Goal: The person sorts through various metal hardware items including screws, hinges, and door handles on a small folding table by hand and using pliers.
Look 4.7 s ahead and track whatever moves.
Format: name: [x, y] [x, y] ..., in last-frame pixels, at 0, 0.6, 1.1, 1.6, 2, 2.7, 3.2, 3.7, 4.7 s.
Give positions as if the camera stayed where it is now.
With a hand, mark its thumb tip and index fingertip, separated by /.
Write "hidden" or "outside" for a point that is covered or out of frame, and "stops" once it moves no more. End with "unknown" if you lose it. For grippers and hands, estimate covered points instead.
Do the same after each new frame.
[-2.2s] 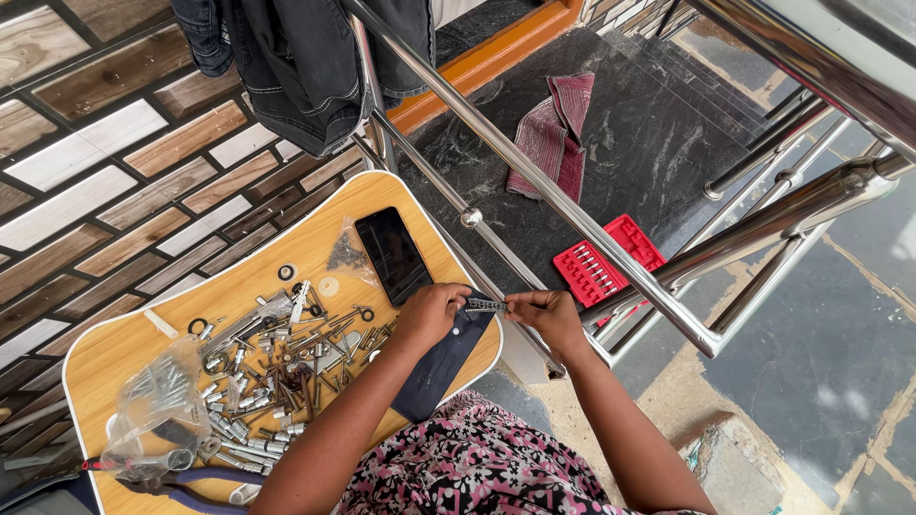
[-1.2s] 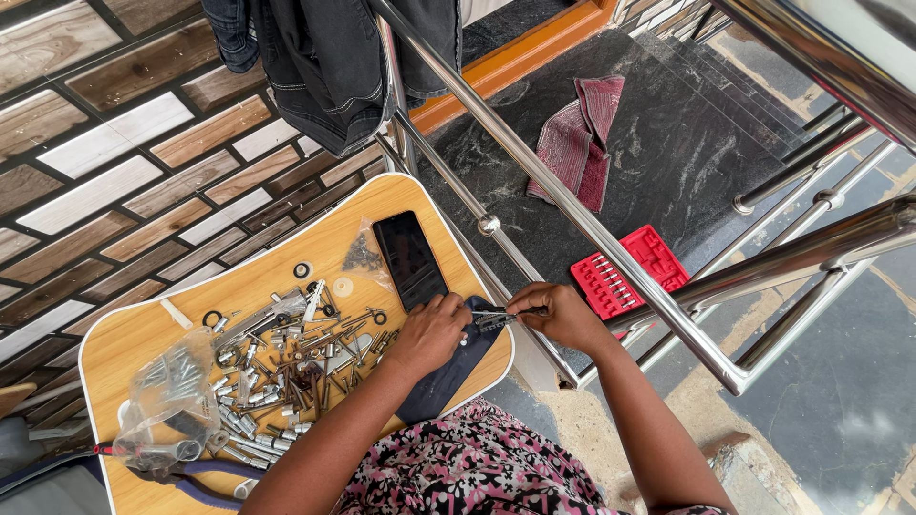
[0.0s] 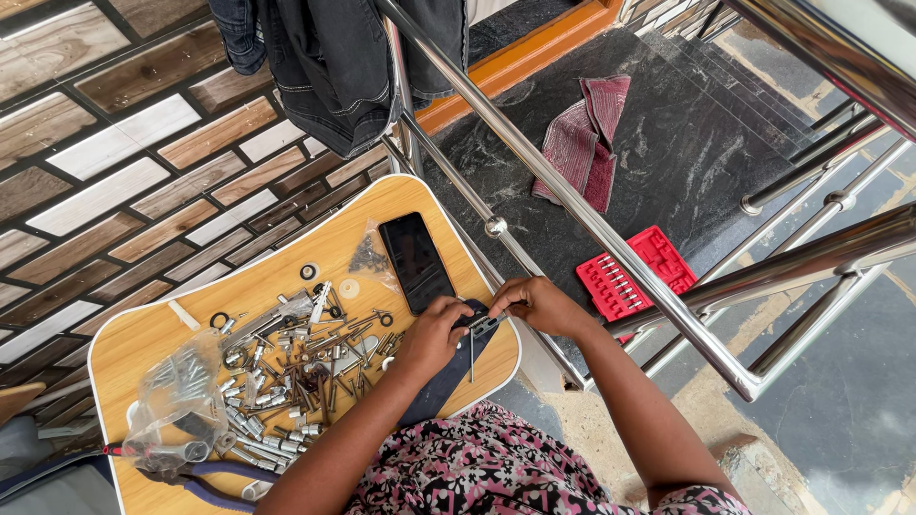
dark blue snap pouch: [445, 372] [433, 353] [431, 355] [434, 356] [444, 371] [438, 376] [436, 376] [437, 374] [410, 364]
left hand: [467, 331]/[468, 313] [455, 357]/[459, 336] [448, 362]/[448, 352] [453, 359]/[455, 351] [452, 344]/[457, 336] [446, 334]/[457, 331] [438, 334]/[457, 324] [446, 341]/[465, 329] [392, 362]/[396, 367]
right hand: [506, 315]/[490, 315] [506, 320]/[491, 312] [505, 317]/[484, 309] [500, 315]/[484, 304] [503, 312]/[484, 304] [491, 318]/[479, 313] [491, 315]/[478, 313] [482, 314]/[473, 311] [432, 360]/[391, 333]

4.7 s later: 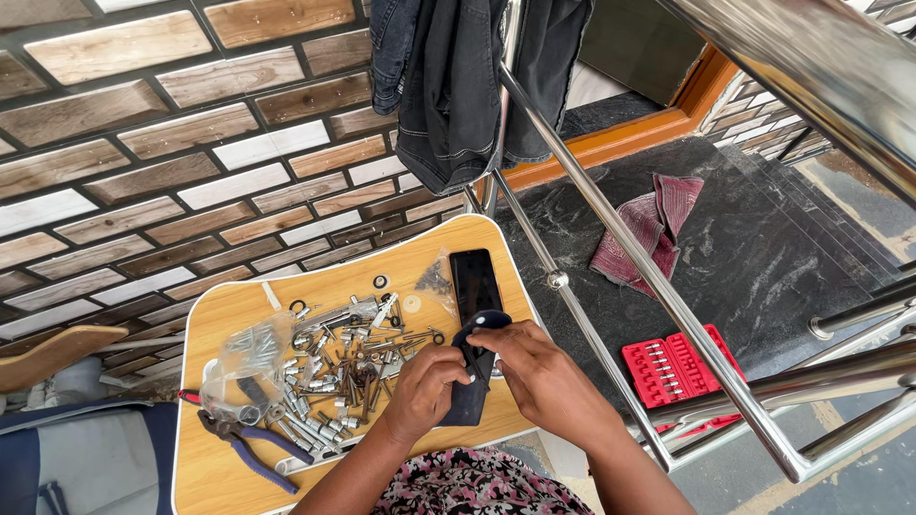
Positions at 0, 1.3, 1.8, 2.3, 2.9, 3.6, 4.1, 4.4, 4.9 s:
dark blue snap pouch: [474, 372] [441, 408] [439, 403] [428, 408] [404, 403] [368, 412] [248, 425] [273, 429] [293, 443]
single silver hex key: hidden hidden hidden hidden hidden [364, 471] [359, 470] [298, 385] [261, 392]
left hand: [455, 368]/[461, 370] [443, 419]/[429, 426] [438, 423]/[425, 426] [426, 429]/[421, 434] [354, 472]/[389, 450] [362, 415]/[366, 396] [222, 432]/[228, 420] [245, 415]/[271, 411] [275, 394]/[292, 420]
right hand: [499, 370]/[473, 335] [460, 372]/[466, 360] [447, 380]/[443, 338] [439, 378]/[438, 363] [424, 372]/[422, 362] [379, 389]/[374, 376] [383, 468]/[372, 464] [357, 392]/[330, 397] [285, 413]/[254, 409]

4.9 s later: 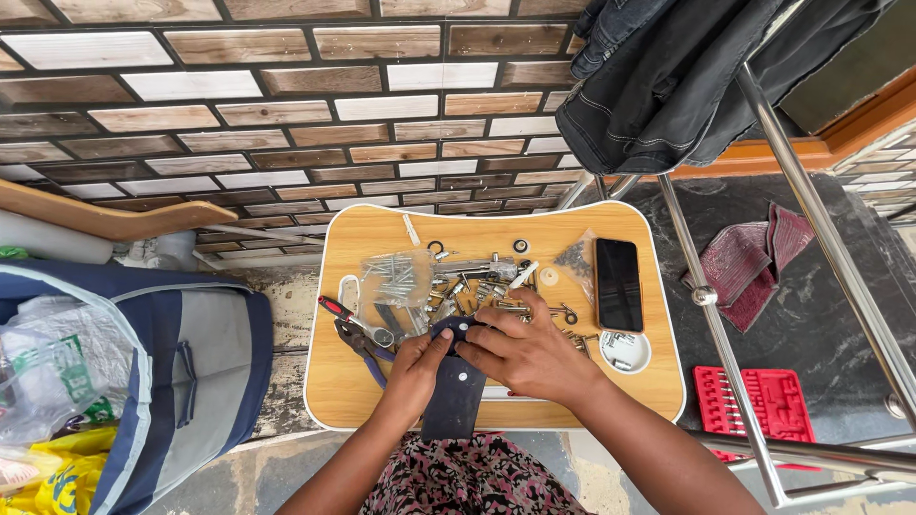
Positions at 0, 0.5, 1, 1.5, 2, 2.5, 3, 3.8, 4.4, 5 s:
dark blue snap pouch: [455, 383] [453, 371] [467, 371] [497, 359] [515, 363] [499, 352] [515, 377] [345, 225] [476, 203] [287, 314]
single silver hex key: [503, 340] [475, 339] [480, 344] [522, 354] hidden hidden hidden hidden hidden hidden
left hand: [447, 332]/[453, 361] [452, 326]/[447, 359] [469, 329]/[479, 354] [491, 331]/[501, 344] [502, 329]/[504, 351] [488, 317]/[498, 335] [517, 342]/[523, 343] [340, 235]/[322, 213] [463, 218]/[462, 186] [305, 327]/[299, 306]
right hand: [484, 359]/[459, 347] [492, 333]/[490, 313] [491, 346]/[498, 325] [533, 341]/[543, 338] [517, 356]/[528, 352] [535, 366]/[529, 346] [539, 368]/[538, 363] [525, 314]/[522, 307] [554, 322]/[550, 317] [431, 319]/[426, 301]

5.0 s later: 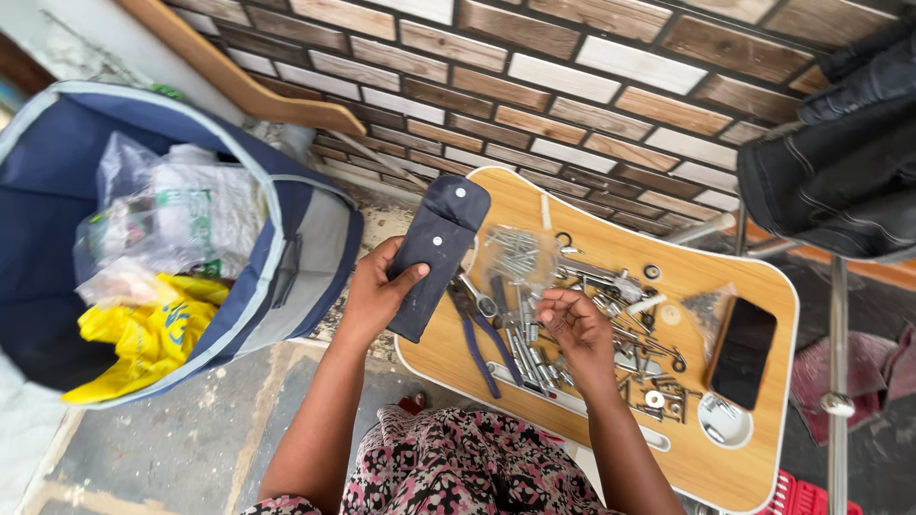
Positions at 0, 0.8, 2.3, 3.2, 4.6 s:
dark blue snap pouch: [434, 255] [351, 341] [395, 309] stops
left hand: [432, 271]/[431, 247] [356, 344]/[345, 341] [505, 338]/[524, 327] [564, 353]/[577, 340] [562, 367]/[572, 354]
right hand: [545, 315]/[546, 295] [375, 408]/[372, 384] [589, 375]/[591, 365] [667, 384]/[671, 371] [658, 394]/[666, 388]

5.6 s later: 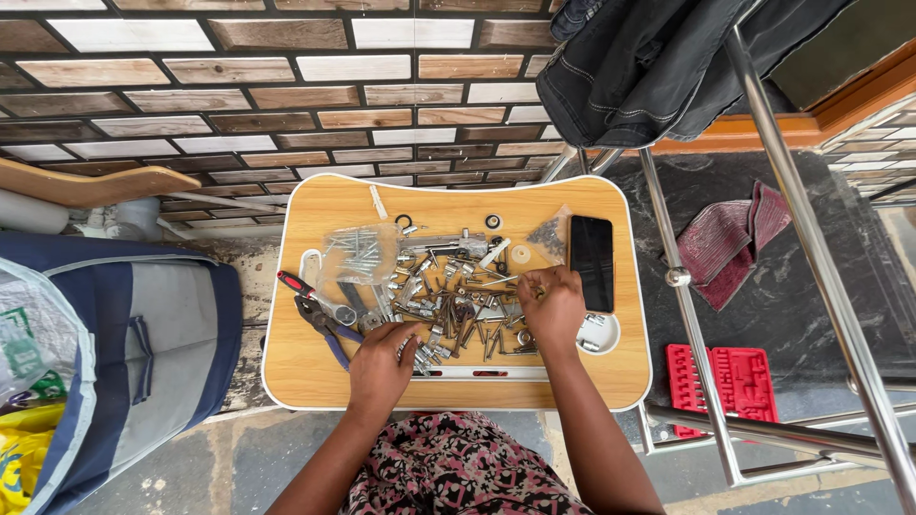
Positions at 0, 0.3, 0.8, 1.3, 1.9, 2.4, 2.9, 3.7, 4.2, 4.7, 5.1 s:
long silver screw: [501, 280] [463, 328] [409, 343] hidden hidden hidden hidden hidden hidden hidden hidden
small thin dark screw: hidden hidden hidden hidden hidden hidden hidden hidden [438, 244] [454, 357] [440, 357]
left hand: [416, 339]/[418, 324] [442, 349]/[437, 327] [393, 350]/[396, 343] [358, 320]/[336, 285] [363, 321]/[350, 288] [374, 344]/[366, 310] [432, 292]/[444, 277] [402, 295]/[432, 285] [396, 292]/[429, 283] [427, 311]/[487, 312] [414, 304]/[475, 299]
right hand: [521, 281]/[528, 282] [489, 325]/[492, 323] [426, 352]/[424, 329] [394, 313]/[392, 303] [417, 294]/[400, 273] [518, 295]/[512, 286] [479, 243]/[476, 236] [442, 221]/[437, 218] [444, 247]/[443, 241] [463, 362]/[461, 347] [507, 361]/[507, 344]

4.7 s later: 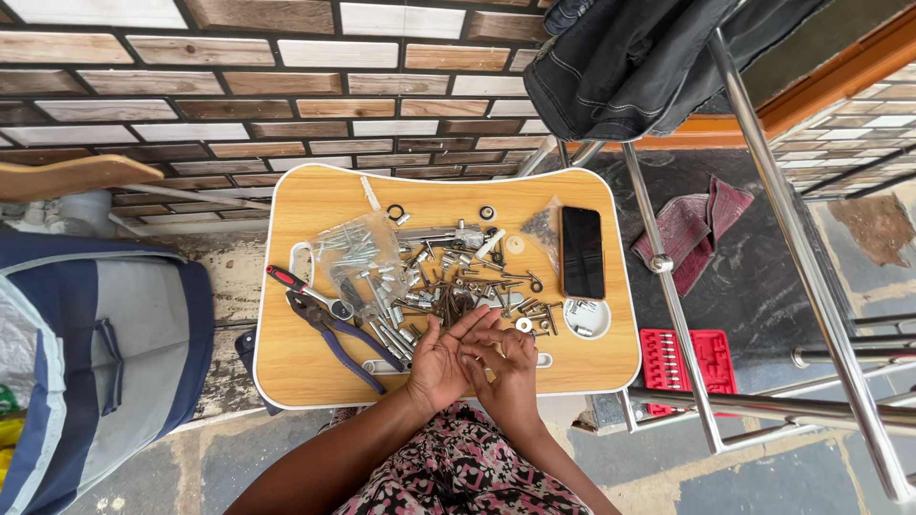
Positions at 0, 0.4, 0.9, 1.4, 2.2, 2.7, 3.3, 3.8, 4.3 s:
small thin dark screw: [459, 355] [444, 355] [425, 348] [407, 332] [371, 340] [398, 331] [402, 332] [447, 333] [452, 345]
left hand: [429, 310]/[488, 309] [416, 304]/[476, 296] [386, 303]/[440, 282] [362, 288]/[421, 261] [313, 305]/[375, 267] [346, 292]/[406, 262] [354, 288]/[415, 260] [401, 283]/[472, 262] [402, 295]/[475, 275]
right hand: [468, 359]/[467, 345] [511, 356]/[511, 339] [569, 345]/[569, 328] [532, 331]/[528, 304] [491, 313]/[487, 292] [486, 284]/[479, 275] [480, 279]/[480, 271] [467, 338]/[460, 326] [467, 356]/[461, 340]

